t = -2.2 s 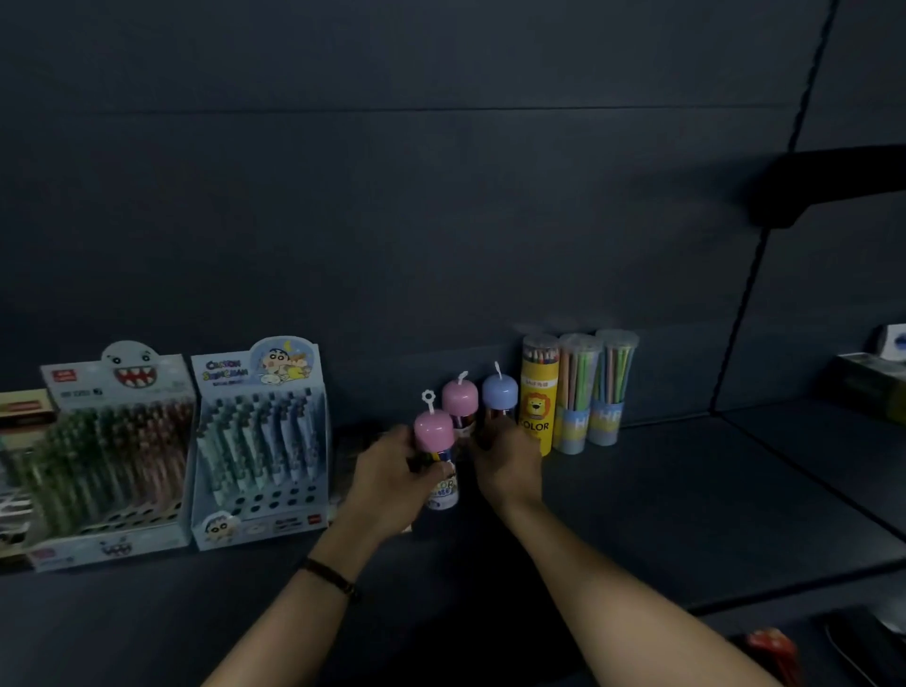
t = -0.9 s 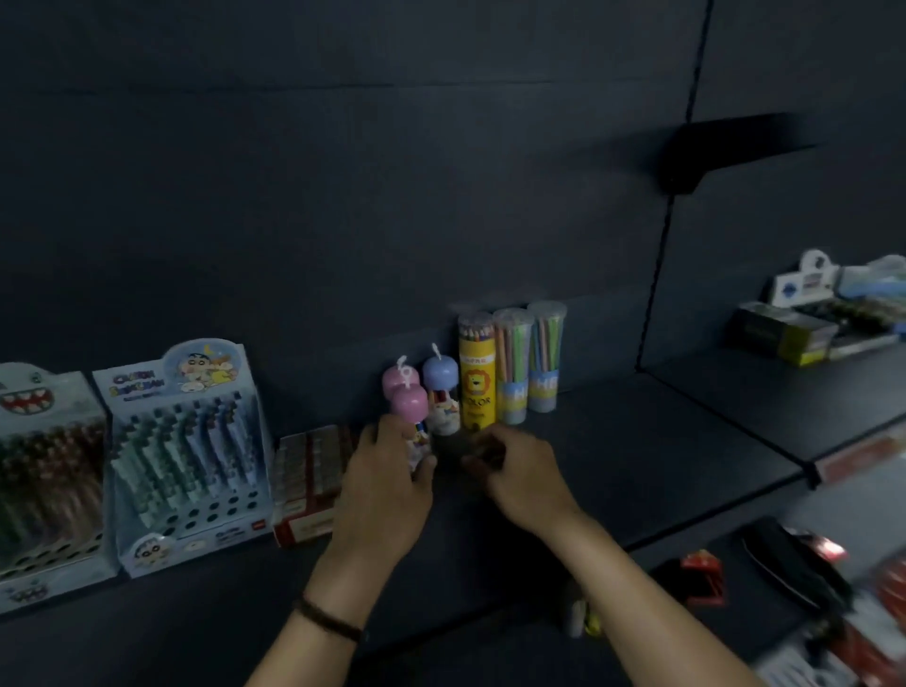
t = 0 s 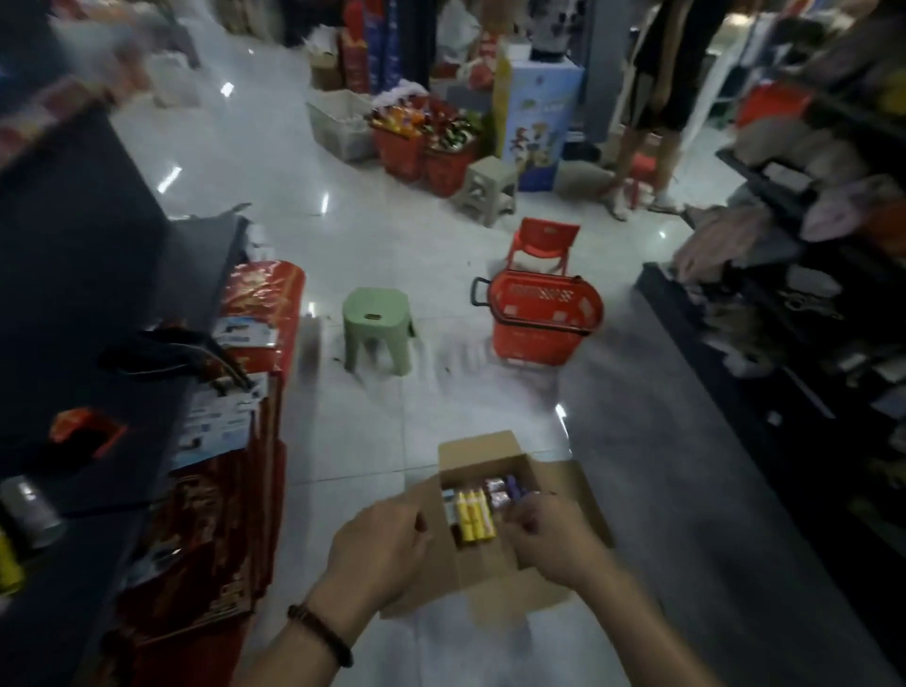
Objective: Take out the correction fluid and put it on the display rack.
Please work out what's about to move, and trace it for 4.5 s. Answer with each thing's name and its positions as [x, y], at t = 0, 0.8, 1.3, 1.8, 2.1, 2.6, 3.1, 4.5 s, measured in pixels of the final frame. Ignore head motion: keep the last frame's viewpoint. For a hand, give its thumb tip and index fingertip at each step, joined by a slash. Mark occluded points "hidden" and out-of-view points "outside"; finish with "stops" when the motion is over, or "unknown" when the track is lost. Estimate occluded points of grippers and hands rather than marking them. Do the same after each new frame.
blue-capped marker bottle: [501, 484] [501, 484] [499, 483] [504, 505] [511, 510] [497, 487] [422, 435] hidden
blue-capped marker bottle: [504, 499] [504, 499] [502, 497] [507, 523] [511, 527] [507, 506] [454, 437] hidden
left hand: [432, 527]/[420, 535] [494, 514]/[493, 512] [495, 519]/[495, 517] [497, 524]/[498, 522] [495, 528]/[496, 525] [496, 479]/[493, 481] [434, 440]/[426, 446] unknown
right hand: [507, 535]/[518, 540] [527, 518]/[531, 516] [512, 503]/[504, 476] [516, 533]/[513, 504] [506, 540]/[516, 514] [520, 519]/[496, 478] [457, 437]/[448, 392] unknown

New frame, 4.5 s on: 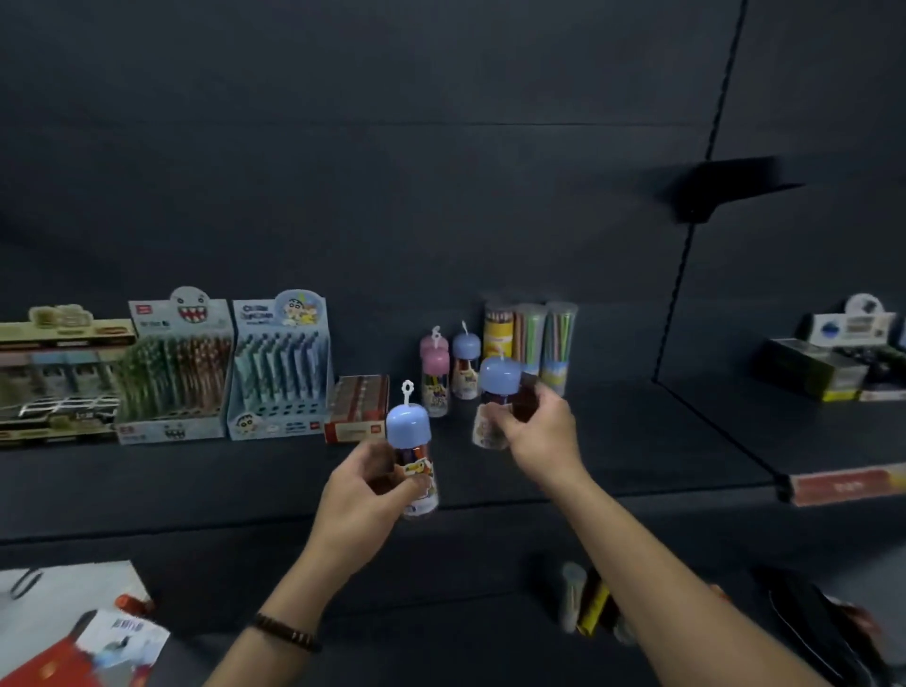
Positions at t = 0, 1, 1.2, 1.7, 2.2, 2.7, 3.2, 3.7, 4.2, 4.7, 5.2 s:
blue-capped marker bottle: [412, 458] [459, 406] [467, 401] stops
blue-capped marker bottle: [497, 402] [467, 360] stops
left hand: [427, 480]/[414, 449] [462, 419]/[461, 396] [469, 415]/[465, 392] [468, 414]/[462, 392] [620, 656]/[621, 645] outside outside outside outside outside outside
right hand: [485, 404]/[503, 381] [475, 397]/[476, 389] [473, 405]/[475, 391] [480, 407]/[483, 392] outside/[666, 675] unknown

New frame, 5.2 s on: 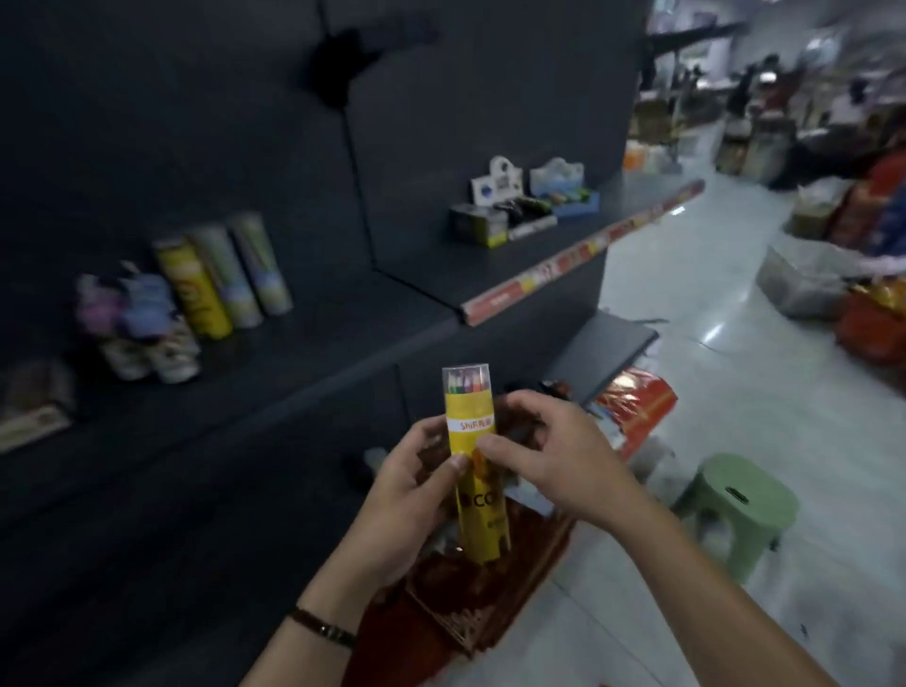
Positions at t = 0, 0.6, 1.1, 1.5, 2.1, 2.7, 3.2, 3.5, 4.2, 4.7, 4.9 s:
wide yellow colored-pencil tube: [477, 465] [209, 311] [205, 296] [201, 297] [207, 299] [204, 310] stops
left hand: [459, 460]/[466, 429] [159, 377]/[127, 359] [196, 361]/[160, 349] [195, 358]/[158, 349] [198, 373]/[143, 353] [276, 386]/[276, 373] outside outside outside outside outside
right hand: [476, 438]/[484, 416] [161, 304]/[187, 283] [183, 293]/[197, 281] [190, 301]/[201, 286] [219, 320]/[218, 317] [355, 390]/[360, 388] outside outside outside outside outside

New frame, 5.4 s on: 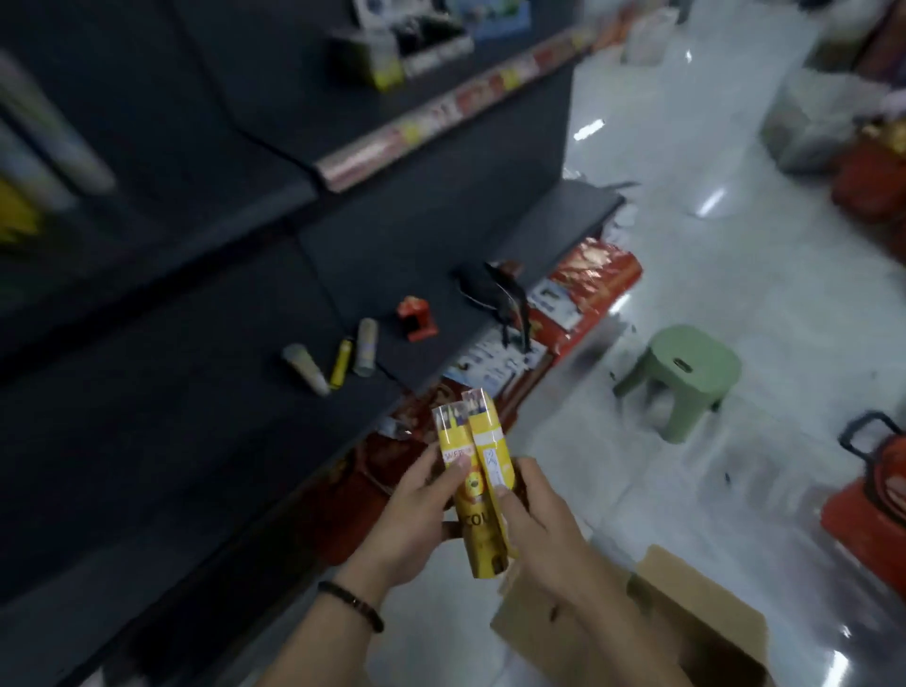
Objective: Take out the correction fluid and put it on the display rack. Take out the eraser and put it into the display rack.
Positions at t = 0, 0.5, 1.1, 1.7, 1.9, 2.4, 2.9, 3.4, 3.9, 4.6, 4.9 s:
yellow colored-pencil tube: [469, 489] outside outside outside outside outside outside outside stops
slim yellow colored-pencil tube: [494, 465] [27, 412] outside [2, 189] outside outside outside outside stops
left hand: [469, 461]/[479, 443] outside outside outside outside outside outside outside [298, 430]/[298, 424] [600, 618]/[587, 618] [603, 626]/[591, 624]
right hand: [498, 482]/[494, 482] outside/[0, 407] outside outside outside outside outside outside [351, 449]/[352, 451] [638, 651]/[641, 655] [619, 626]/[626, 631]

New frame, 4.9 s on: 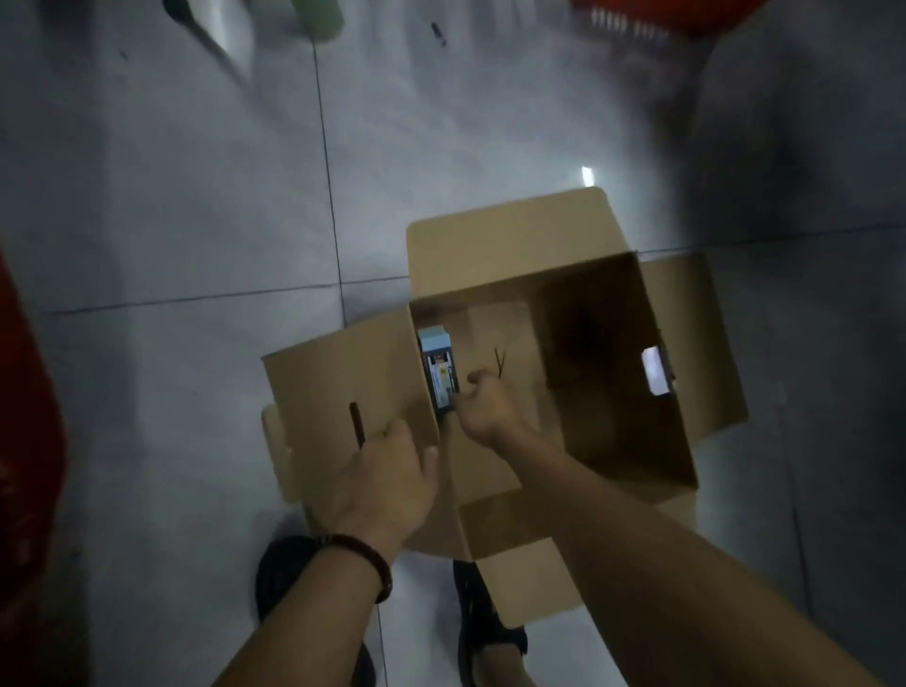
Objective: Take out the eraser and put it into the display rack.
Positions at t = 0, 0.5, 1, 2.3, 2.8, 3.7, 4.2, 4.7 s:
bunch of pastel pencil lead cases: hidden [437, 336] [451, 360] hidden hidden hidden hidden hidden
right hand: [456, 396]/[469, 386] [437, 383]/[441, 389] [432, 385]/[450, 385] unknown

